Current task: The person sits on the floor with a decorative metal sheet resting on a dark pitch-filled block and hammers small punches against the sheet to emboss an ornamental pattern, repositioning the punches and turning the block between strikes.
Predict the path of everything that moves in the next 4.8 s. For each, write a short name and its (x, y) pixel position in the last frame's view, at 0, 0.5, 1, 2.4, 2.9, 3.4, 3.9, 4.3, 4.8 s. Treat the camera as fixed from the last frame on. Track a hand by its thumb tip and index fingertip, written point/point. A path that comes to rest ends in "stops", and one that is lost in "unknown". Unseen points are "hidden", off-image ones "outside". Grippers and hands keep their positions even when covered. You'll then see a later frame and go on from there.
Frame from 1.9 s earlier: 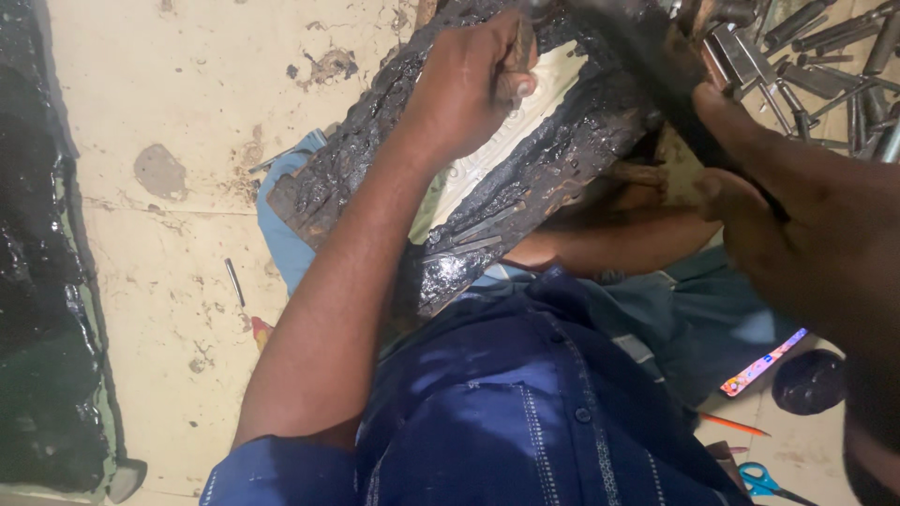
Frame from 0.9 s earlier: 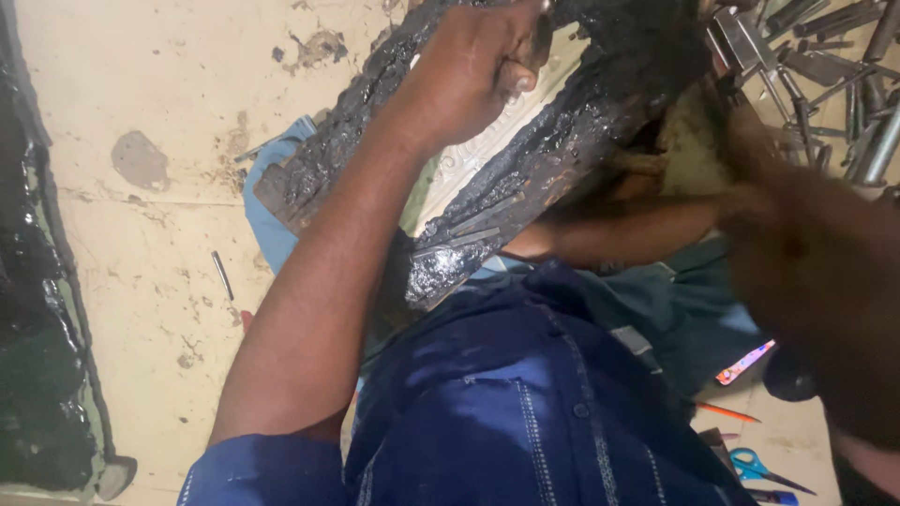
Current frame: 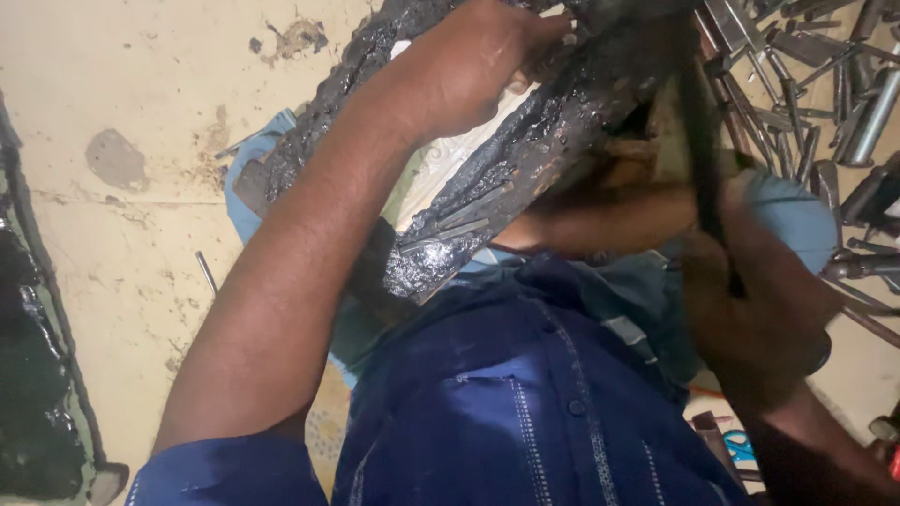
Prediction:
dark-handled hammer: (699, 148) (696, 158) (653, 178) (643, 171) (642, 170) (646, 177) (715, 153) (695, 64) (641, 64)
long brownish metal punch: hidden hidden (164, 150) hidden (320, 234) (320, 234) (320, 234) (320, 234) hidden
steel punch with shiny round head: hidden hidden hidden hidden hidden (349, 210) (453, 16) (478, 22) (471, 22)
left hand: (518, 59)/(568, 18) (458, 45)/(503, 16) (191, 136)/(169, 127) (359, 176)/(372, 123) (367, 248)/(328, 220) (371, 234)/(340, 193) (470, 36)/outside (495, 42)/outside (490, 42)/outside
right hand: (699, 241)/(729, 194) (678, 249)/(706, 197) (630, 253)/(646, 205) (618, 247)/(623, 200) (615, 247)/(620, 203) (643, 258)/(637, 217) (716, 258)/(721, 210) (735, 187)/(762, 90) (715, 148)/(713, 42)

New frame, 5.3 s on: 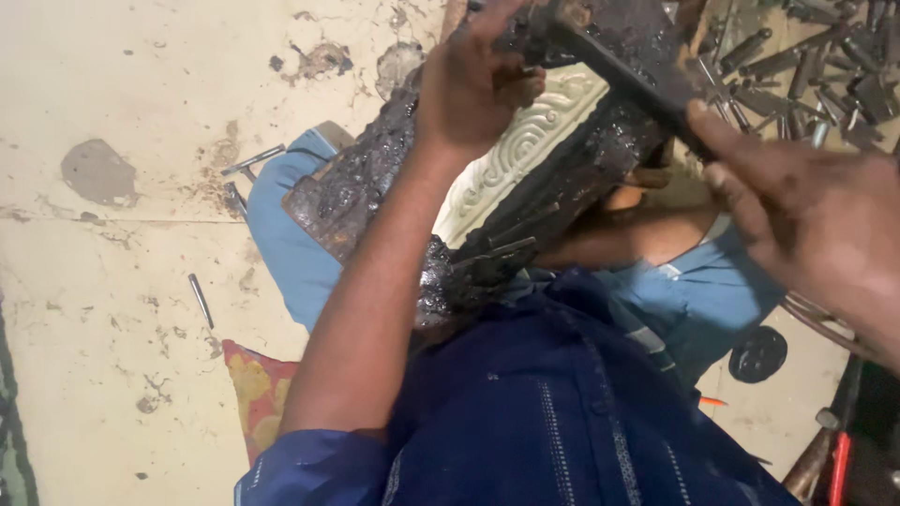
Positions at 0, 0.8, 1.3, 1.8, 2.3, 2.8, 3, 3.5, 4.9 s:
dark-handled hammer: (651, 101) (739, 85) (827, 80) (747, 94) (678, 105) (829, 122) (752, 120) (679, 130) (821, 178)
steel punch with shiny round head: (529, 63) (521, 69) (529, 62) (538, 59) (544, 62) (551, 61) (553, 62) hidden (577, 75)
left hand: (539, 80)/outside (529, 85)/(507, 29) (536, 77)/(520, 51) (548, 77)/(525, 52) (555, 79)/(537, 45) (557, 86)/(546, 75) (559, 80)/(551, 66) (550, 83)/(554, 69) (574, 91)/(573, 77)
right hand: (747, 181)/(733, 152) (750, 155)/(737, 97) (817, 151)/(819, 95) (784, 170)/(778, 126) (752, 187)/(749, 138) (755, 204)/(750, 160) (742, 188)/(742, 144) (757, 204)/(757, 163) (739, 239)/(754, 208)

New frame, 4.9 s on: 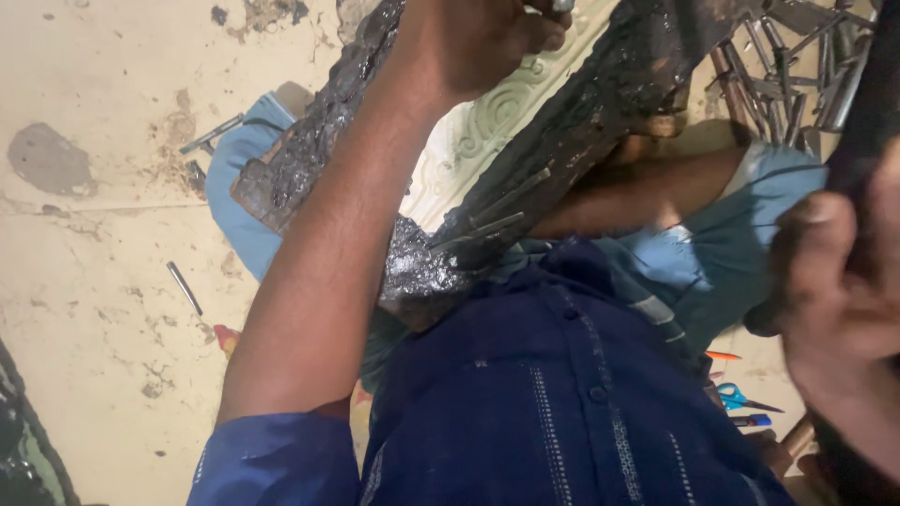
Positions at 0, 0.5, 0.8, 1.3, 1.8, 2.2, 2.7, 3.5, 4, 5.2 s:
dark-handled hammer: (865, 126) (742, 103) (771, 128) (744, 116) (730, 69) (732, 8) hidden hidden outside outside
pitch block with embossed metal sheet: (489, 104) (489, 104) (489, 104) (489, 104) (489, 104) (489, 104) (489, 104) (489, 104) (489, 104) (500, 75)
steel punch with shiny round head: (561, 7) (568, 12) (568, 15) outside outside outside outside outside (493, 7) (221, 167)
left hand: (559, 29)/(557, 11) (561, 38)/(558, 11) (562, 43)/(556, 18) outside (499, 4)/outside outside (534, 1)/outside (502, 21)/outside (497, 23)/outside (236, 146)/(225, 133)
right hand: (757, 202)/(777, 167) (753, 209)/(780, 166) (756, 204)/(785, 171) (726, 202)/(772, 141) (741, 148)/(759, 66) (759, 107)/(786, 15) (758, 78)/(752, 21) (732, 101)/(719, 38) (714, 93)/(709, 17) (733, 43)/(757, 8)

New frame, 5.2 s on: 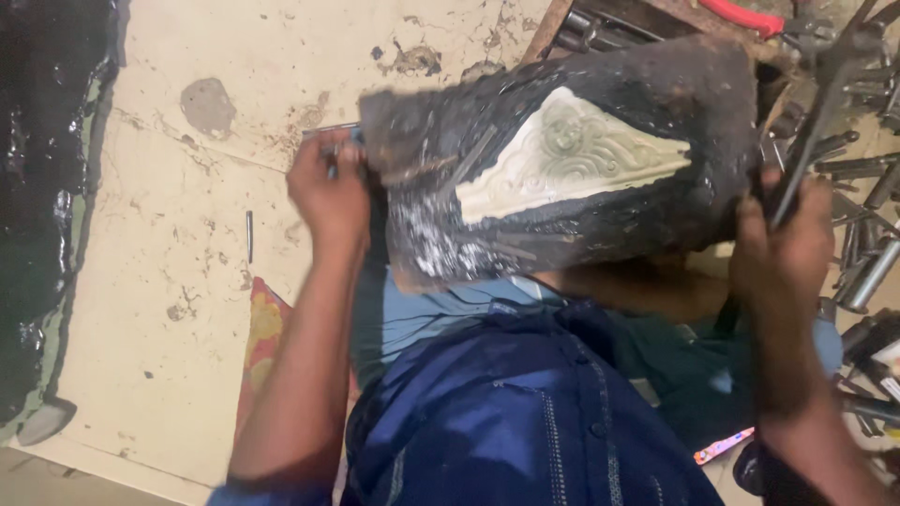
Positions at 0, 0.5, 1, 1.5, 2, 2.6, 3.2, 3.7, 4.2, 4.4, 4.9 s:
dark-handled hammer: (802, 155) (824, 225) (768, 302) (658, 355) (725, 251) (677, 160) (764, 181) (859, 203) (808, 209) (671, 176) (796, 212)
pitch block with embossed metal sheet: (562, 166) (591, 132) (583, 169) (583, 184) stops
steel punch with shiny round head: (330, 160) (378, 17) (418, 6) (439, 30) (553, 122) (553, 129) (552, 136) (553, 133) (560, 133) (562, 135) (573, 131)
left hand: (348, 150)/(346, 138) (391, 15)/(397, 1) (430, 7)/outside (450, 58)/(445, 9) (553, 145)/(569, 95) (559, 141)/(561, 77) (547, 143)/(553, 78) (553, 141)/(552, 70) (558, 144)/(558, 76) (561, 145)/(563, 78) (565, 138)/(575, 78)
right hand: (753, 206)/(776, 186) (739, 262)/(766, 251) (693, 340)/(723, 323) (671, 415)/(659, 401) (736, 343)/(745, 288) (749, 272)/(754, 234) (726, 274)/(737, 230) (711, 275)/(719, 229) (726, 269)/(739, 219) (721, 278)/(728, 231) (708, 287)/(714, 258)

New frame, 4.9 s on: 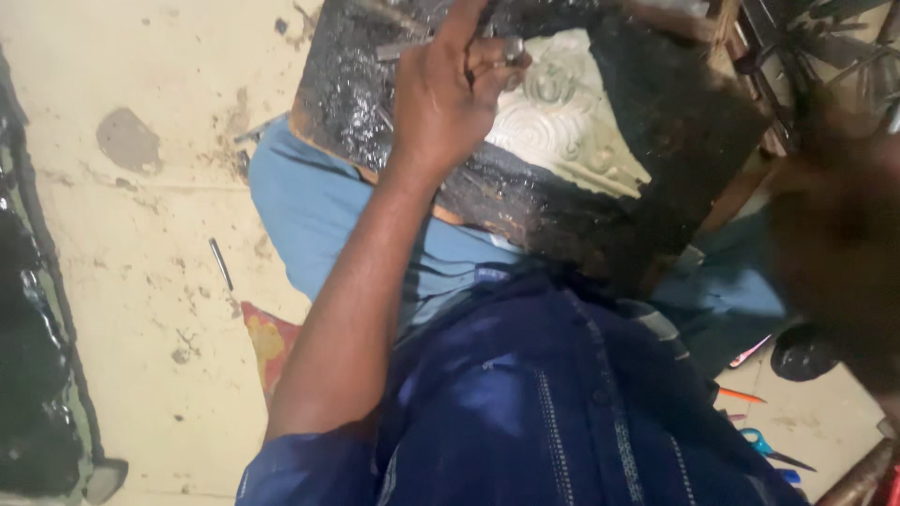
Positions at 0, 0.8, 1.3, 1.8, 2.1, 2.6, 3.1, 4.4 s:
dark-handled hammer: (795, 77) (720, 102) (657, 115) (643, 121) (636, 124) (742, 87) (737, 95) (668, 76)
steel punch with shiny round head: (512, 51) (521, 53) (525, 55) (529, 56) (524, 60) (501, 42) (529, 45) (500, 57)
left hand: (506, 62)/outside (517, 69)/outside (519, 74)/outside (523, 71)/outside (521, 71)/outside (502, 62)/(513, 9) (527, 64)/outside (507, 75)/outside
right hand: (704, 195)/(705, 159) (743, 178)/(743, 149) (705, 176)/(717, 137) (710, 218)/(718, 188) (695, 231)/(712, 198) (735, 187)/(747, 110) (742, 170)/(749, 96) (673, 192)/(666, 150)

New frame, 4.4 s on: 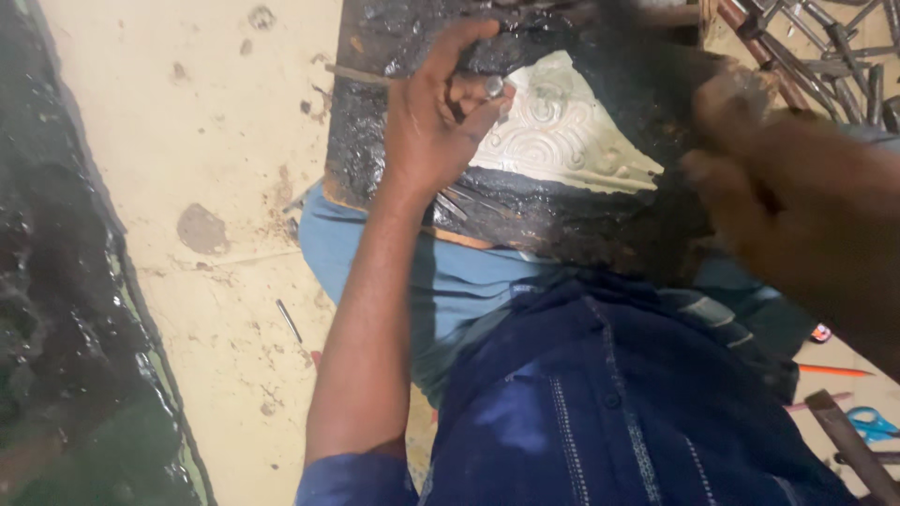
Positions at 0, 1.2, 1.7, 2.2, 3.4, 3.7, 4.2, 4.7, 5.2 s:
dark-handled hammer: (654, 70) (567, 122) (573, 126) outside (574, 243) (744, 83) (596, 44) (686, 2) (562, 90)
pitch block with embossed metal sheet: (540, 129) (540, 129) (540, 129) (546, 110) (466, 134) (465, 146) stops
steel punch with shiny round head: (495, 89) (473, 108) (471, 110) (454, 253) (332, 105) (452, 129) (457, 121) (453, 119) (460, 127)
left hand: (505, 103)/(486, 26) (491, 122)/(454, 58) (478, 121)/(440, 67) (457, 252)/(449, 237) (336, 100)/(315, 77) (468, 123)/(449, 92) (471, 128)/(433, 94) (464, 125)/(404, 73) (475, 130)/(414, 82)
right hand: (686, 176)/(671, 137) (679, 209)/(644, 152) (687, 203)/(658, 145) (760, 60)/(759, 47) (634, 299)/(591, 245) (770, 173)/(762, 152) (721, 131)/(707, 70) (709, 95)/(685, 34) (699, 141)/(662, 95)

